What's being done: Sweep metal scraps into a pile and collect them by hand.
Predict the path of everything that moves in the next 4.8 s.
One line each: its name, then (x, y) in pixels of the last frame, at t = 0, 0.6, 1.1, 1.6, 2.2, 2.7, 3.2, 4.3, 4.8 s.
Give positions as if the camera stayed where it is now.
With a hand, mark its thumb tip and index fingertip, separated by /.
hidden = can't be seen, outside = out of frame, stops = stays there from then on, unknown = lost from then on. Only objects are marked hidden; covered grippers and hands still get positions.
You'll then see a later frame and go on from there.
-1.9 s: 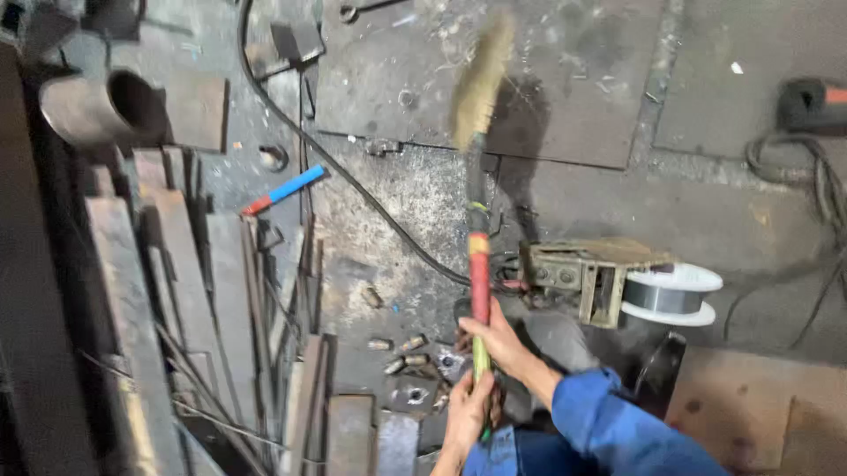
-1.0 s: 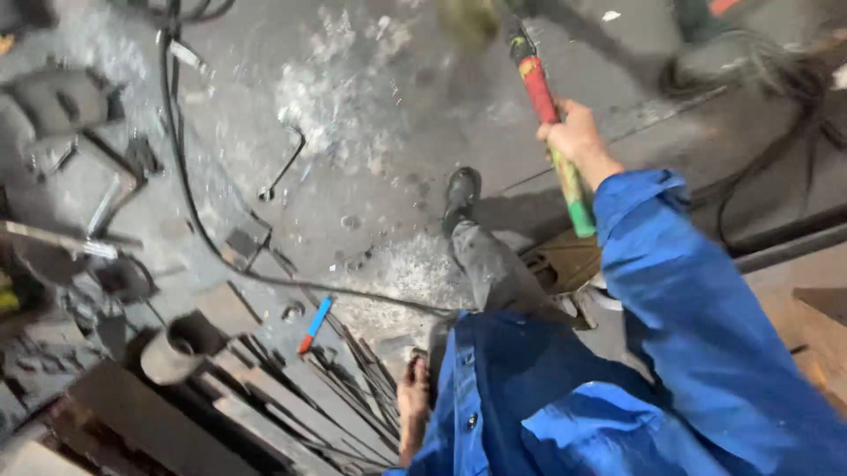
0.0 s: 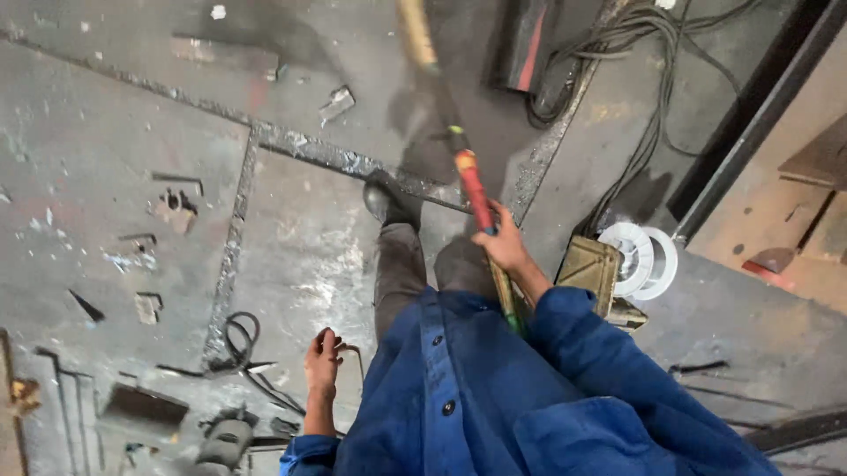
straw broom with red and green handle: (457, 138) outside outside outside outside outside outside outside outside
left hand: (331, 335)/(332, 333) (334, 206)/(330, 211) outside outside outside outside outside outside outside
right hand: (474, 241)/(485, 204) (526, 84)/(526, 54) outside outside outside outside outside outside outside

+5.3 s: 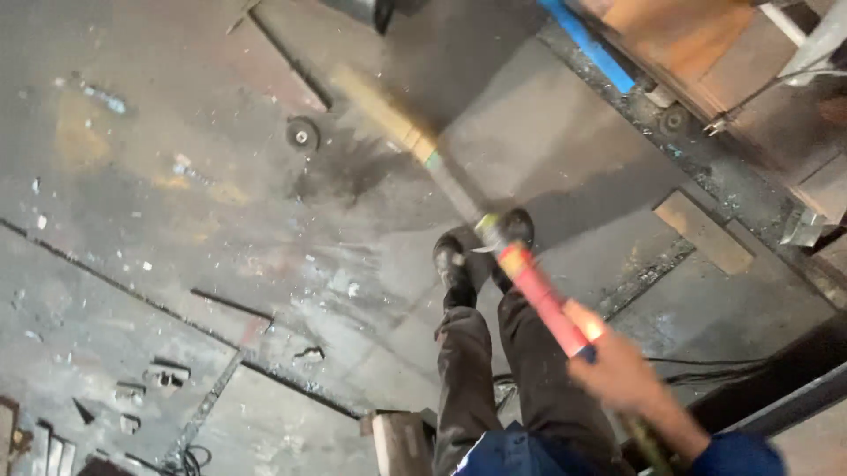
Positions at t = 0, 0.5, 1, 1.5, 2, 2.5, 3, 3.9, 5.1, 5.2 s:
straw broom with red and green handle: (488, 227) (395, 261) (545, 229) (573, 298) (572, 294) (499, 246) (309, 202) (419, 119) (320, 73) (284, 44)
flat white box: (393, 379) outside (391, 401) (554, 143) (640, 82) (717, 28) stops
metal chipping hammer: (285, 56) (285, 56) (285, 56) (285, 56) (285, 56) (285, 56) (285, 56) (281, 77) hidden hidden
right hand: (571, 354)/(571, 294) (478, 327)/(458, 285) (560, 346)/(576, 305) (623, 437)/(619, 378) (594, 424)/(604, 377) (565, 360)/(562, 310) (392, 320)/(390, 261) (451, 196)/(467, 151) (356, 160)/(350, 116) (338, 137)/(319, 91)

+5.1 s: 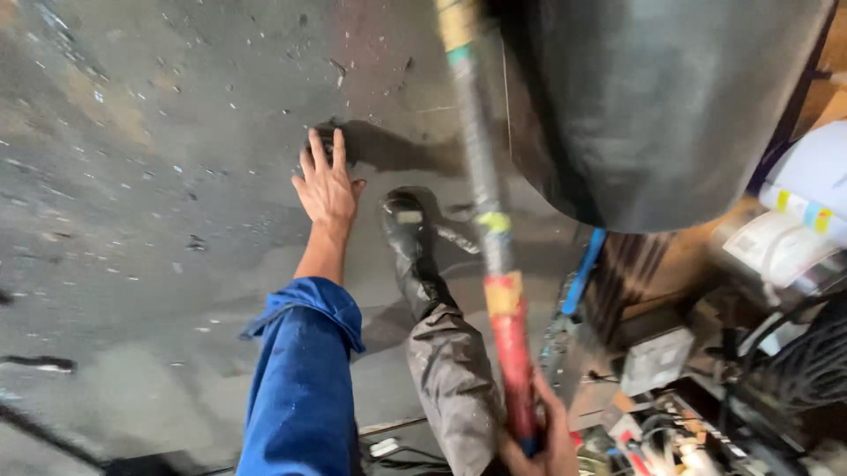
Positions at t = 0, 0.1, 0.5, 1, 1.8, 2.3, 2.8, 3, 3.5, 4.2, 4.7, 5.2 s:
straw broom with red and green handle: (494, 222) (498, 160) (421, 119) outside outside outside outside outside outside outside hidden outside
small black grinding disc: (330, 143) (328, 141) (294, 242) (304, 475) outside outside outside outside outside outside outside outside
left hand: (361, 184)/(333, 132) (340, 172)/(330, 129) (313, 262)/(265, 221) (326, 466)/(276, 457) outside outside outside outside outside outside outside outside
right hand: (499, 421)/(531, 368) (493, 371)/(527, 317) (387, 312)/(433, 261) (334, 179)/(372, 76) (183, 424)/(198, 259) outside outside outside outside outside unknown

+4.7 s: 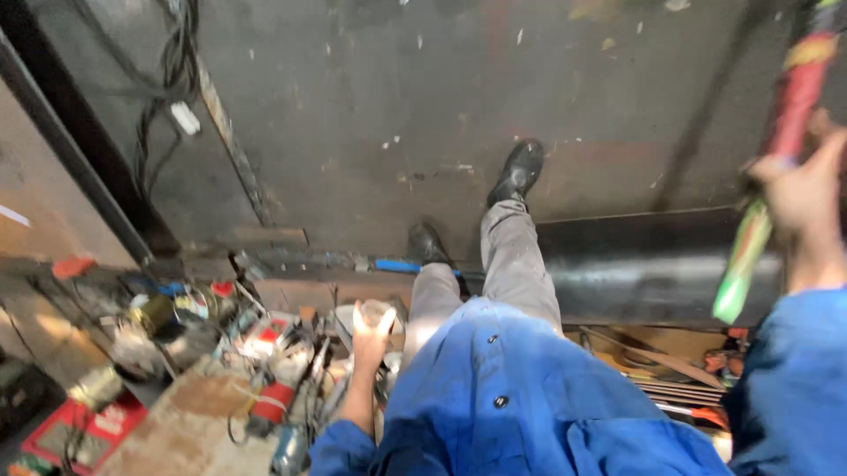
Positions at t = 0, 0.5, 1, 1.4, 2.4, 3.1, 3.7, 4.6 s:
straw broom with red and green handle: (818, 26) (493, 185) (528, 56) (306, 82) outside outside outside outside
small black grinding disc: (375, 313) (359, 298) (299, 255) (236, 219) outside outside outside outside
left hand: (391, 313)/(354, 303) (382, 302)/(341, 283) (312, 258)/(283, 247) (249, 218)/(228, 203) outside outside outside outside
right hand: (743, 177)/(776, 147) (539, 255)/(541, 231) (535, 218)/(548, 174) (357, 143)/(364, 116) outside outside outside outside

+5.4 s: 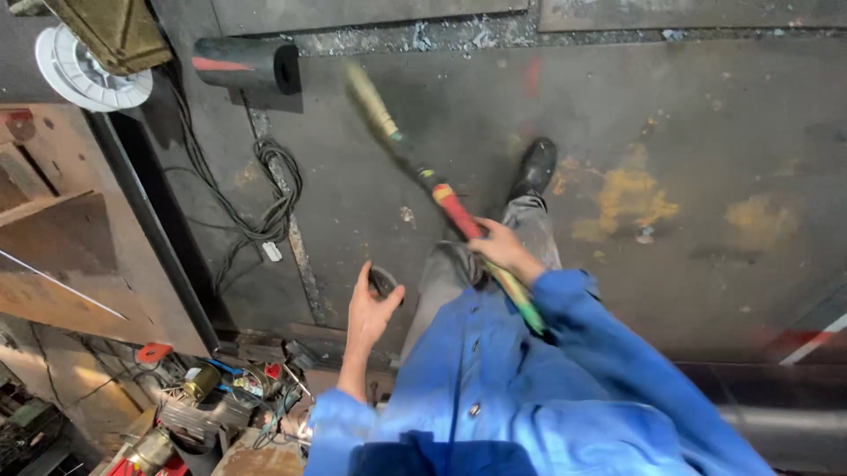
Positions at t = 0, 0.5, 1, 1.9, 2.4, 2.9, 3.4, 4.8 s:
straw broom with red and green handle: (427, 176) (672, 156) (613, 92) (780, 28) outside outside outside hidden
small black grinding disc: (383, 283) (314, 307) (359, 228) (533, 122) (312, 25) (177, 45) outside hidden
left hand: (401, 288)/(366, 261) (330, 310)/(305, 290) (384, 241)/(348, 208) (568, 140)/(507, 87) (334, 16)/(284, 10) (182, 20)/(170, 52) outside outside/(24, 37)
right hand: (472, 244)/(475, 217) (627, 227)/(638, 213) (612, 181)/(621, 158) (789, 148)/(802, 118) outside outside outside unknown

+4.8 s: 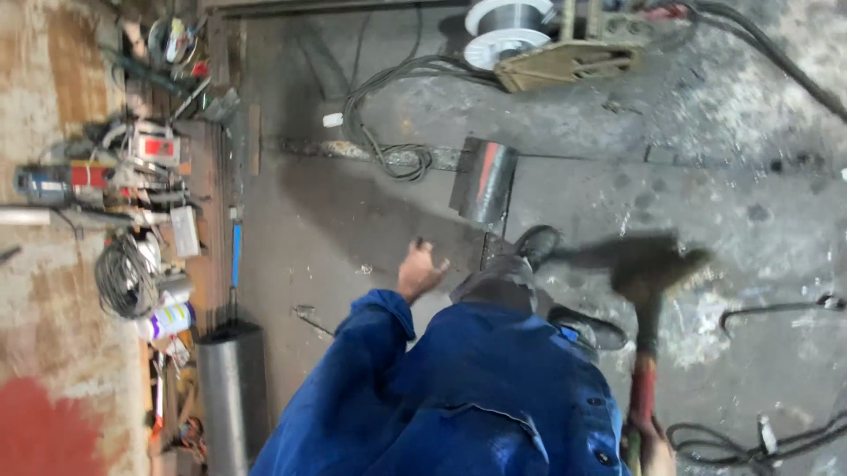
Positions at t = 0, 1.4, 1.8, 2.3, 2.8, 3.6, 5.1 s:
left hand: (450, 263)/(431, 243) outside outside outside outside outside outside

